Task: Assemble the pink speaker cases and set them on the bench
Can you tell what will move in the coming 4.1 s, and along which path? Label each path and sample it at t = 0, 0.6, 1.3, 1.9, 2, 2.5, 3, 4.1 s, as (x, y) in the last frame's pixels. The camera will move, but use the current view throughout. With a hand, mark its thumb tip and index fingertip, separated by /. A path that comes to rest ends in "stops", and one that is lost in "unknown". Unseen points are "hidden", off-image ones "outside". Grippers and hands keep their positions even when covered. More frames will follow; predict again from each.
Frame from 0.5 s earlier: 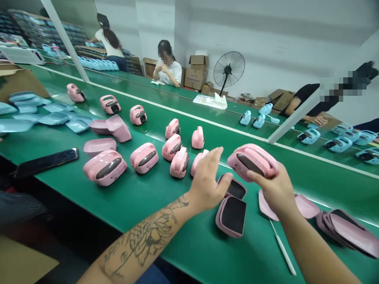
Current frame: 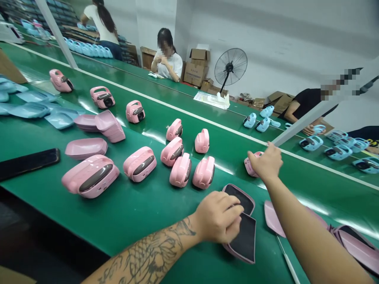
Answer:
pink speaker case with handle: (253, 165) (301, 217) stops
pink speaker case with handle: (202, 141) (214, 144) (186, 250) (194, 257) (191, 260) outside outside outside
pink cover panel with black lining: (240, 197) (240, 197) (237, 195) (240, 191) (240, 193) (219, 237) outside outside
left hand: (236, 216)/(242, 210) (229, 191)/(199, 149) (177, 241)/(188, 223) (186, 242)/(200, 232) (183, 244)/(197, 234) (171, 273)/outside outside outside
right hand: (245, 150)/(259, 144) (218, 140)/(228, 153) (242, 189)/(243, 185) (244, 187)/(248, 184) (245, 186)/(248, 184) (236, 228)/(235, 233) outside outside

